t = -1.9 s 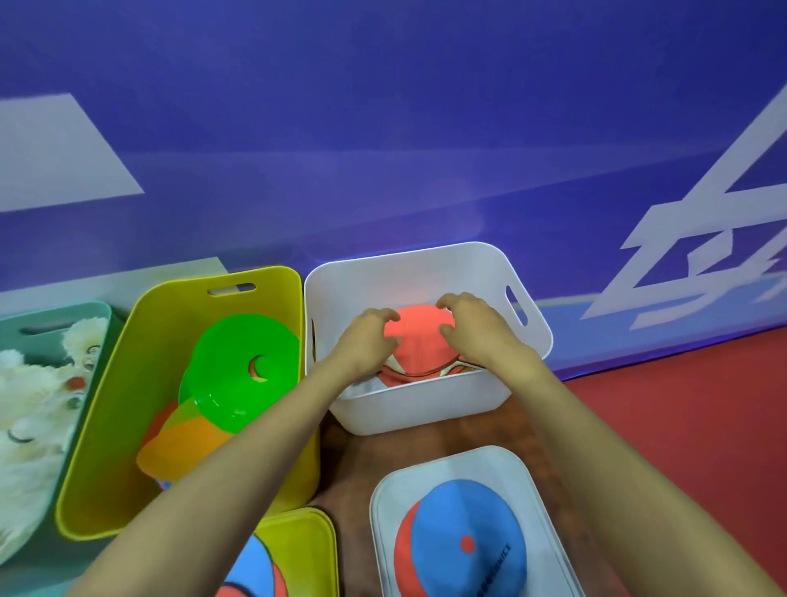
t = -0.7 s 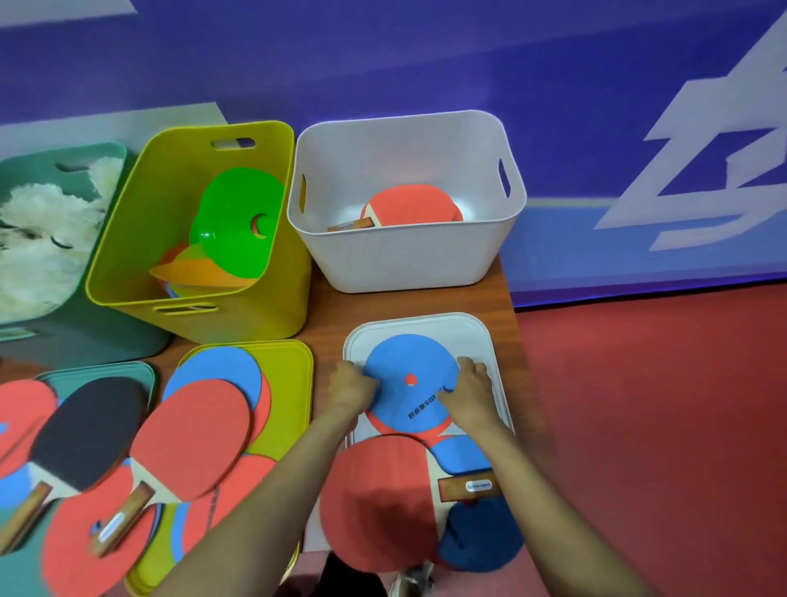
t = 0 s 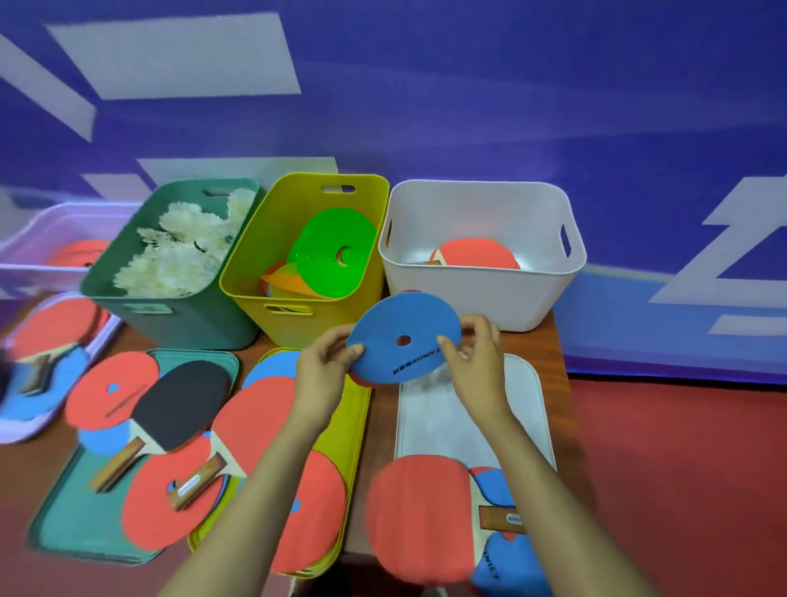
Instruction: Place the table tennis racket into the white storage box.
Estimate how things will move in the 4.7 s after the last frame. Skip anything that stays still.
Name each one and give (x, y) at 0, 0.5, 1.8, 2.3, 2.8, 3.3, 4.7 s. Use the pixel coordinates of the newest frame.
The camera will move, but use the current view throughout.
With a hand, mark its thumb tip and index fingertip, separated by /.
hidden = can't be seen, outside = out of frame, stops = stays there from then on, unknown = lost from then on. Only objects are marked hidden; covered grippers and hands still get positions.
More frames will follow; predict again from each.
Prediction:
blue flat marker disc: (405, 337) (256, 272) (98, 233) (112, 236) (123, 248) stops
red flat marker disc: (369, 379) (252, 322) (79, 235) (84, 254) stops
red table tennis racket: (53, 332) (53, 332) (53, 332) (53, 332) (53, 332) (51, 329) (79, 413)
left hand: (363, 348)/(368, 330) (203, 292)/(194, 271) (26, 234)/(26, 223) (44, 259)/(45, 244) (12, 346)/(23, 331) (49, 374)/(34, 374) (79, 490)/(49, 483)
right hand: (440, 336)/(452, 325) (288, 254)/(292, 249) (76, 216)/(83, 194) (90, 227)/(102, 209) (33, 302)/(36, 293) (69, 367)/(82, 358) (102, 459)/(131, 437)

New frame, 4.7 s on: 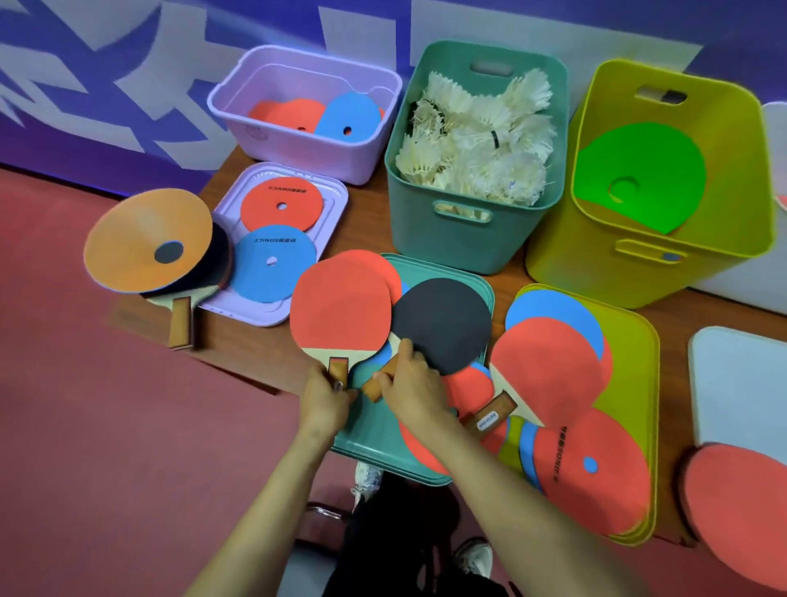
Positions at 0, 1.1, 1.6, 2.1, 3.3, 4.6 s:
red table tennis racket: (341, 313) (370, 316) (528, 278) (685, 108) outside outside
red and black table tennis racket: (440, 326) (482, 331) (715, 293) outside outside outside
left hand: (351, 394)/(334, 384) (385, 412)/(372, 404) (524, 404)/(519, 399) (632, 253)/(635, 228) outside outside
right hand: (381, 370)/(401, 352) (467, 366)/(475, 368) (740, 390)/(703, 350) outside outside outside

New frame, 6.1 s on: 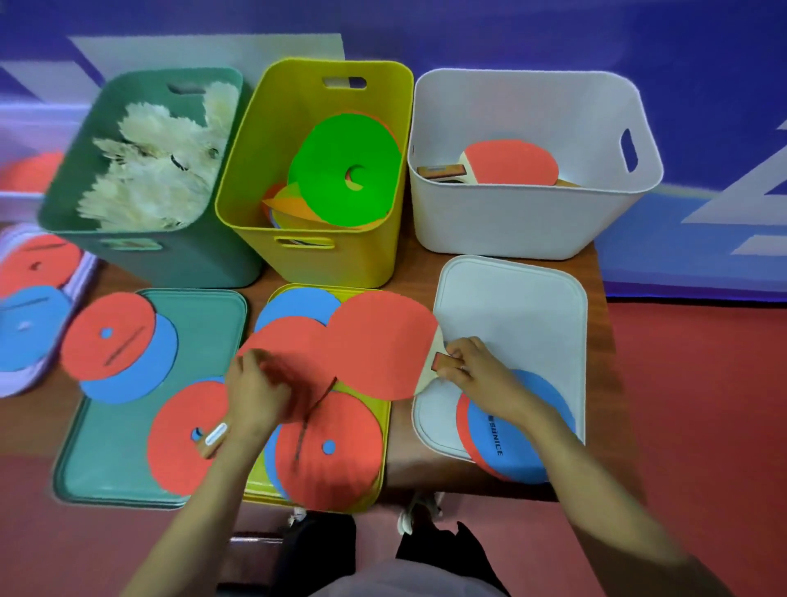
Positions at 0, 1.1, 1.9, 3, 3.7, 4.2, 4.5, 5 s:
red table tennis racket: (289, 363) (260, 333) (364, 119) (520, 135) (515, 150) stops
red table tennis racket: (385, 345) (327, 305) (488, 81) (524, 182) (500, 176) stops
blue flat marker disc: (521, 428) (521, 428) (521, 428) (521, 428) (521, 428) (525, 423) (517, 425) (446, 340)
red flat marker disc: (464, 428) (464, 428) (464, 428) (464, 428) (464, 428) (471, 413) (462, 420) (392, 360)
left hand: (278, 386)/(269, 371) (210, 394)/(181, 357) (335, 206)/(306, 166) (472, 160)/(486, 141) (525, 299)/(526, 277) (466, 423)/(461, 387) (451, 410)/(447, 390) (389, 322)/(394, 326)
right hand: (444, 365)/(446, 357) (334, 378)/(337, 332) (491, 156)/(527, 109) (580, 163)/(578, 153) (553, 288)/(558, 264) (514, 419)/(551, 378) (510, 424)/(533, 379) (457, 329)/(481, 318)

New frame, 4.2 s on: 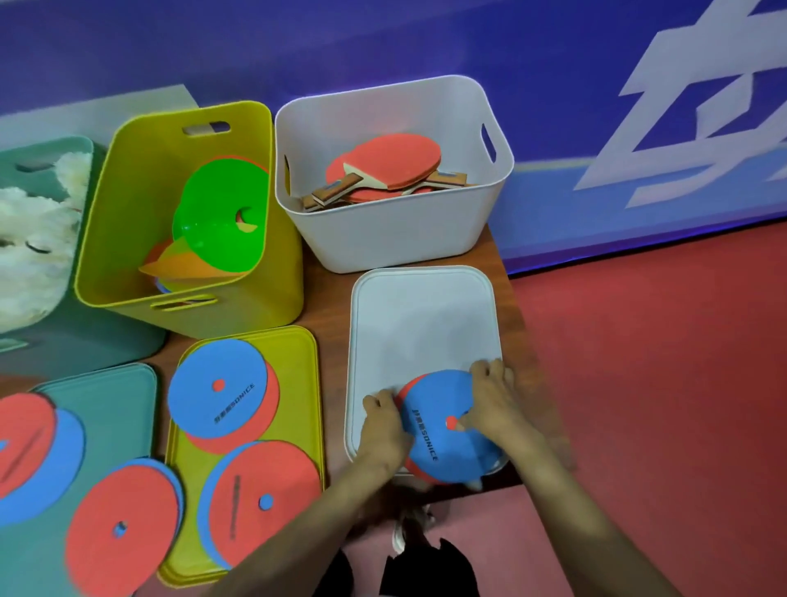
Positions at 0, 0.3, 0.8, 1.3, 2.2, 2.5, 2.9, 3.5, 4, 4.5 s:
blue flat marker disc: (451, 423) (448, 424) (357, 362) (86, 360) outside outside outside stops
red flat marker disc: (406, 425) (400, 435) (304, 399) (4, 407) outside outside outside outside stops
blue flat marker disc: (218, 386) (218, 386) (218, 386) (218, 386) (218, 386) (218, 386) (218, 386) (218, 386) (216, 387) (244, 384)
red flat marker disc: (250, 425) (250, 425) (250, 425) (250, 425) (250, 425) (250, 425) (250, 425) (250, 425) (250, 425) (232, 440)
left hand: (402, 437)/(392, 401) (385, 428)/(380, 408) (291, 362)/(295, 365) outside outside outside outside outside (116, 425)/(132, 397) (175, 407)/(169, 389)
right hand: (445, 421)/(473, 370) (443, 427)/(456, 376) (358, 353)/(379, 336) (65, 355)/(66, 348) outside outside outside outside (187, 402)/(201, 370) (236, 415)/(283, 376)

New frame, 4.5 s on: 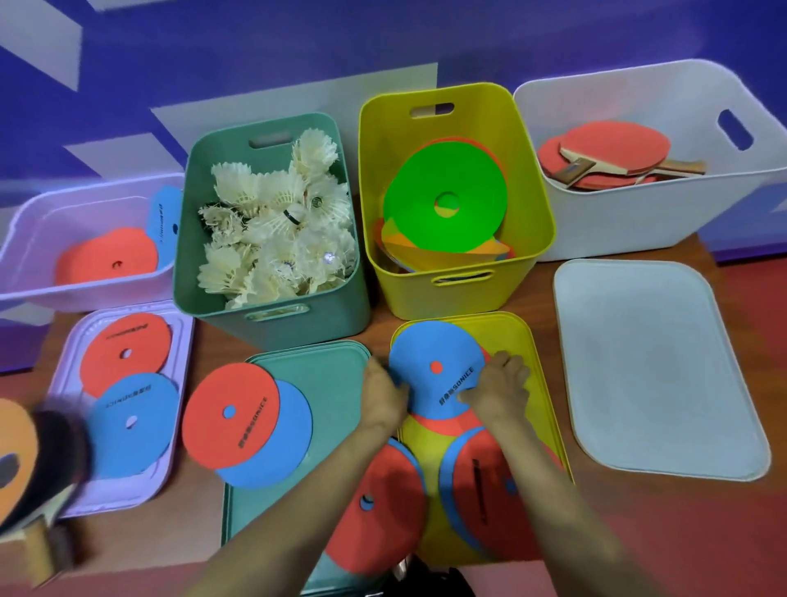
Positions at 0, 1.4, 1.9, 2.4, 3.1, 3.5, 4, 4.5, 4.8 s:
blue flat marker disc: (437, 368) (147, 317) (98, 248) (137, 264) (117, 251) stops
red flat marker disc: (453, 422) (190, 315) (99, 221) (154, 245) (167, 234) stops
red flat marker disc: (230, 414) (230, 414) (230, 414) (230, 414) (230, 414) (236, 411) (243, 412) (194, 400) (97, 371)
blue flat marker disc: (278, 443) (278, 443) (278, 443) (278, 443) (278, 443) (268, 444) (278, 440) (254, 399) (189, 372)
left hand: (403, 385)/(389, 366) outside outside (33, 243)/outside (130, 389)/(132, 362) (224, 434)/(208, 392) (236, 434)/(204, 366) (150, 400)/(153, 390) (36, 376)/(53, 363)
right hand: (456, 397)/(499, 361) (174, 279)/(147, 274) (83, 183)/(71, 168) (128, 208)/(131, 181) (144, 379)/(145, 355) (271, 433)/(297, 392) (273, 451)/(312, 394) (267, 384)/(267, 371) (197, 355)/(191, 337)

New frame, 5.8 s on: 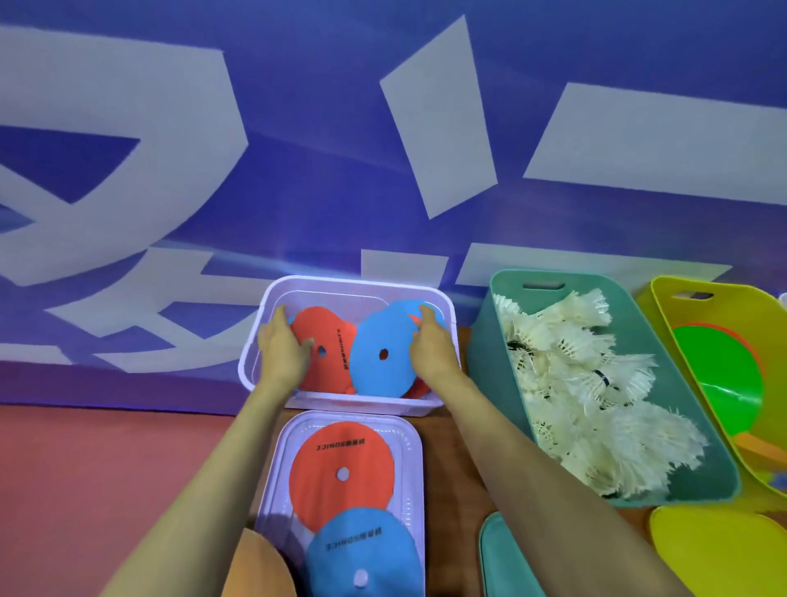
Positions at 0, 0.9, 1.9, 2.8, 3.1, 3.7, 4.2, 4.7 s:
red flat marker disc: outside outside outside (470, 590) (399, 492) (319, 349) (312, 355) (312, 355)
blue flat marker disc: outside outside outside outside (516, 512) (398, 340) (412, 344) (412, 344)
left hand: (307, 342)/(280, 311) outside/(633, 564) outside outside (388, 540)/(384, 493) (300, 344)/(269, 315) (392, 406)/(392, 377) (722, 561)/(725, 515)
right hand: (422, 339)/(420, 307) (715, 566)/(695, 515) outside (698, 594)/(675, 582) (578, 501)/(558, 486) (438, 322)/(431, 295) (454, 383)/(441, 351) outside/(779, 496)

